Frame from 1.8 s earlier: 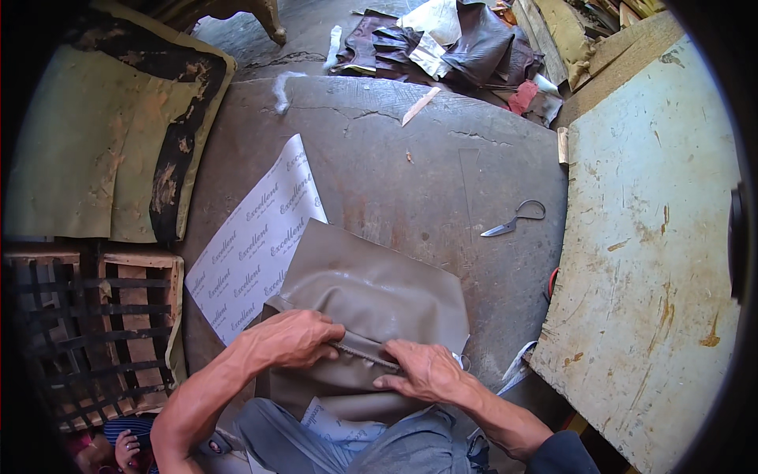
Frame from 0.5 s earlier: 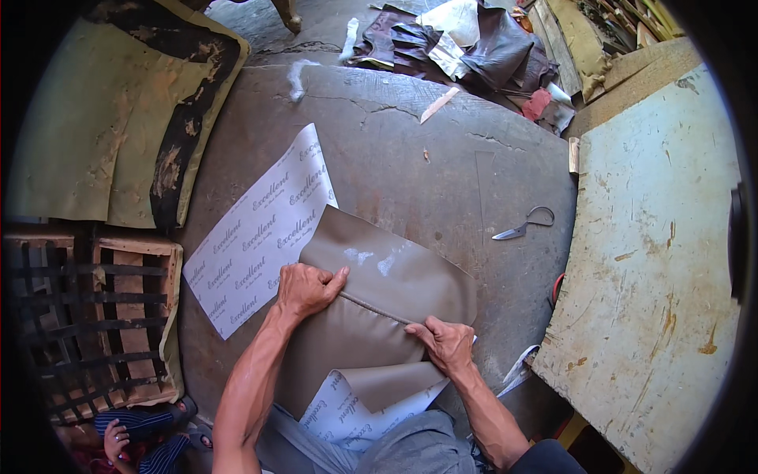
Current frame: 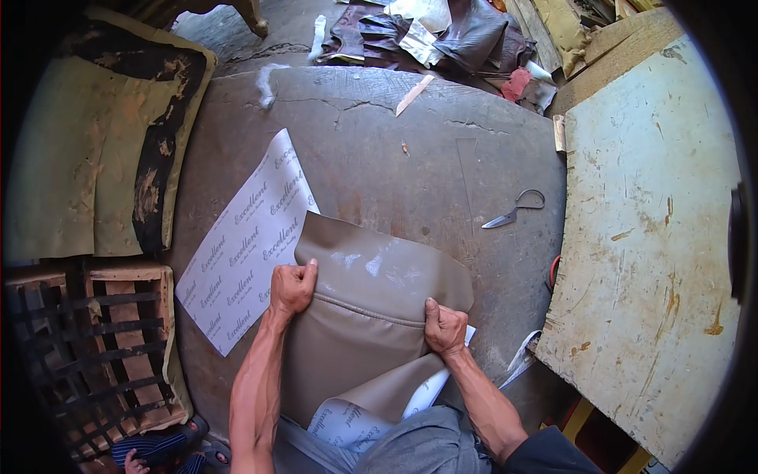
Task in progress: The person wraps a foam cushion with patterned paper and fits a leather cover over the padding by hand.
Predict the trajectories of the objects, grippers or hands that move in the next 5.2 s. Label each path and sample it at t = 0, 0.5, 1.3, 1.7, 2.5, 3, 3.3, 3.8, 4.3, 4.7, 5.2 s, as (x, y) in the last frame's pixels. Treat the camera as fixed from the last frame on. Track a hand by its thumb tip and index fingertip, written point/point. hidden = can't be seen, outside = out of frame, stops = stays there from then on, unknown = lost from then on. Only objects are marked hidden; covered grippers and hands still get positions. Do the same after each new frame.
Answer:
brown leather cover with white printed backing: (359, 350) (366, 347) (321, 402) (329, 387) (324, 408) (311, 467) (311, 472) (318, 455) (315, 458) (321, 454) (317, 463)
left hand: (314, 257)/(302, 283) (312, 245)/(314, 269) (283, 471)/(286, 471) (335, 473)/(337, 473) (335, 469)/(338, 473) outside outside (353, 466)/(361, 467) (351, 471)/(359, 470) (368, 466)/(373, 467) outside
right hand: (425, 299)/(433, 319) (436, 295)/(438, 311) (451, 248)/(455, 257) (452, 233)/(465, 229) (321, 229)/(334, 212) (313, 468)/(309, 469) outside/(304, 471) (306, 468)/(301, 455) (296, 468)/(292, 452) (300, 470)/(297, 457) (297, 467)/(299, 464)

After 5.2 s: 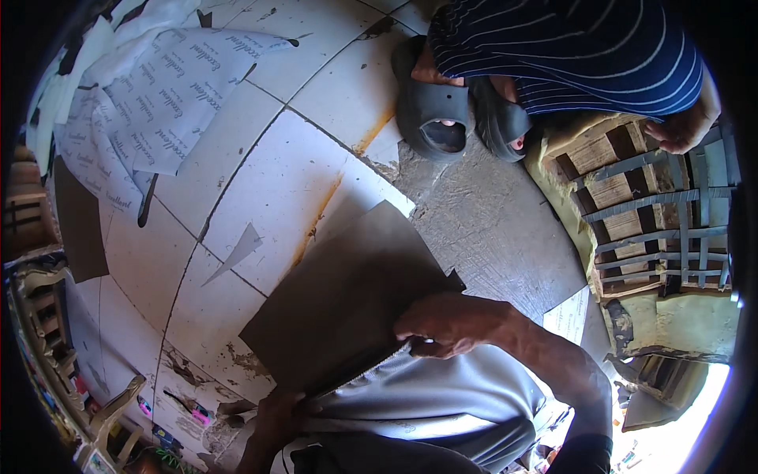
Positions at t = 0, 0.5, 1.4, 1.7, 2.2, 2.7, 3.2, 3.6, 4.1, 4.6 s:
brown leather cover with white printed backing: (409, 377) (397, 377) (403, 367) (399, 364) (396, 366) (394, 374) (408, 389) (409, 375) (410, 370) (401, 357)
left hand: (317, 406)/(302, 402) (303, 386)/(289, 374) (286, 370)/(290, 360) (278, 371)/(283, 358) (278, 366)/(278, 355) (295, 379)/(273, 369) (352, 404)/(344, 392) (348, 382)/(329, 383) (343, 375)/(328, 370) (333, 374)/(323, 372)
right hand: (413, 348)/(401, 333) (412, 325)/(411, 310) (399, 307)/(410, 304) (376, 276)/(401, 282) (375, 285)/(395, 279) (410, 321)/(416, 281) (405, 364)/(398, 350) (386, 335)/(385, 327) (387, 331)/(401, 315) (382, 267)/(407, 285)

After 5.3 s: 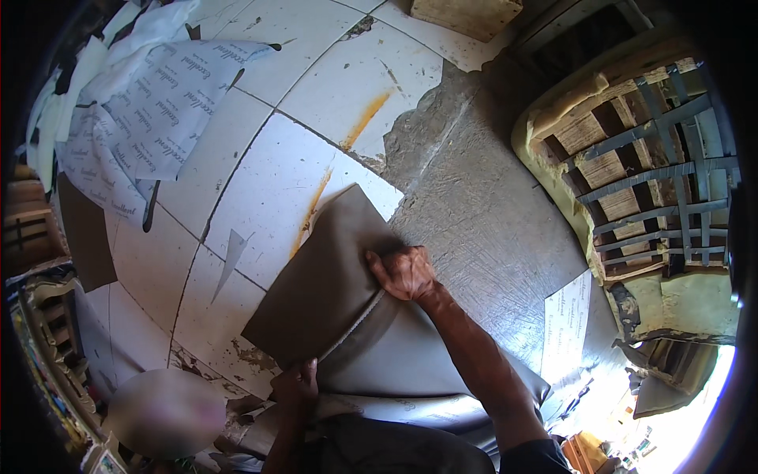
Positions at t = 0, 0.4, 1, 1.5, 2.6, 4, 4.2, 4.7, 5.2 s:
brown leather cover with white printed backing: (391, 350) (388, 348) (386, 354) (381, 358) (384, 353) (469, 356) (444, 345) (455, 364) (479, 375)
left hand: (309, 359)/(305, 369) (294, 352)/(299, 362) (289, 347)/(294, 357) (277, 342)/(282, 342) (314, 354)/(321, 346) (286, 310)/(300, 256) (307, 303)/(315, 275) (396, 381)/(421, 368) (446, 385)/(473, 380)
right hand: (370, 260)/(372, 258) (366, 261)/(372, 258) (352, 303)/(380, 283) (357, 300)/(379, 260) (326, 348)/(332, 305) (448, 451)/(448, 447) (415, 462)/(409, 457) (396, 459)/(393, 449) (467, 428)/(463, 427)

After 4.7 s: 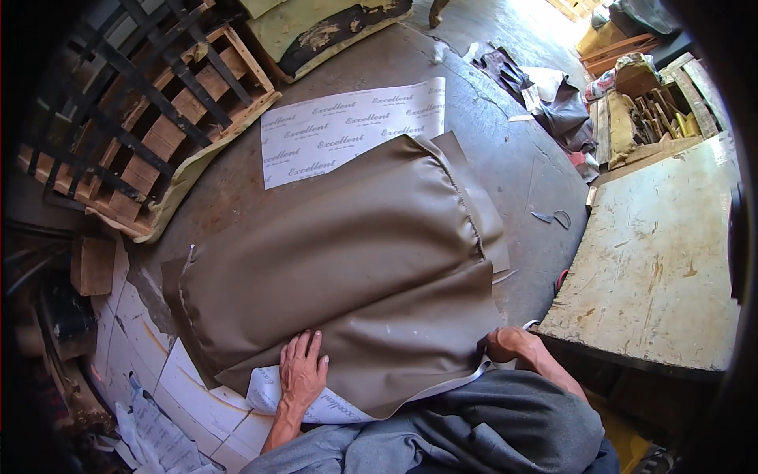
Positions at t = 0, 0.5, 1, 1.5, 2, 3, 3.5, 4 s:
brown leather cover with white printed backing: (349, 278) (347, 263) (370, 257) (382, 246) (374, 250) (321, 274) (338, 264) (337, 269)
left hand: (327, 358)/(318, 332) (337, 312)/(333, 283) (375, 193)/(372, 168) (401, 139)/(397, 135) (385, 147)/(380, 134) (170, 287)/(169, 294) (191, 324)/(191, 329) (191, 336)/(193, 345)
right hand: (490, 346)/(481, 344) (460, 259)/(467, 256) (466, 250)/(462, 251) (459, 227)/(460, 231) (458, 223)/(461, 227) (453, 169)/(461, 177) (471, 203)/(471, 208) (463, 221)/(467, 224)

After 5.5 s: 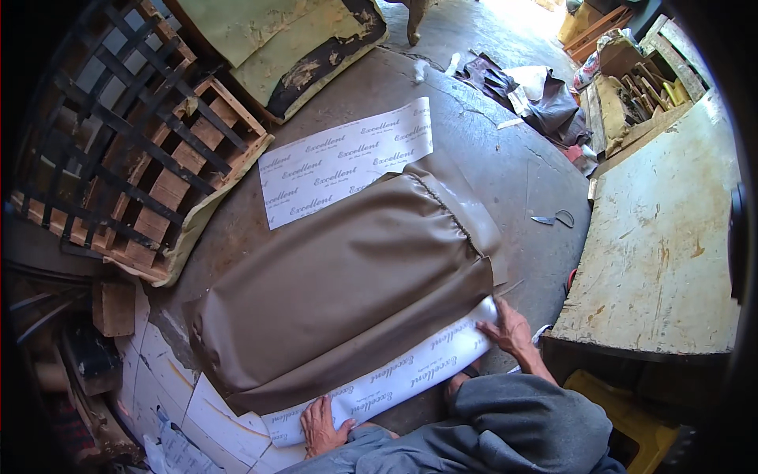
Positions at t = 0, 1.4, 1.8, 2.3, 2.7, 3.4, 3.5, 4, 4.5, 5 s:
brown leather cover with white printed backing: (349, 302) (340, 275) (336, 275) (336, 280) (338, 276) (287, 238) stops
narrow white printed strip: hidden (387, 356) (387, 356) (400, 346) (400, 346) (378, 389) (379, 393) (377, 357) stops
left hand: (350, 421)/(327, 398) (323, 349)/(344, 329) (327, 346)/(345, 328) (378, 360)/(384, 343) (346, 348)/(355, 337) (257, 271)/(277, 274) stops
right hand: (480, 318)/(497, 297) (424, 306)/(408, 302) (424, 313)/(408, 305) (429, 330)/(439, 298) (440, 324)/(450, 297) (438, 372)/(416, 361) (436, 364)/(416, 356) (426, 343)/(421, 326) stops

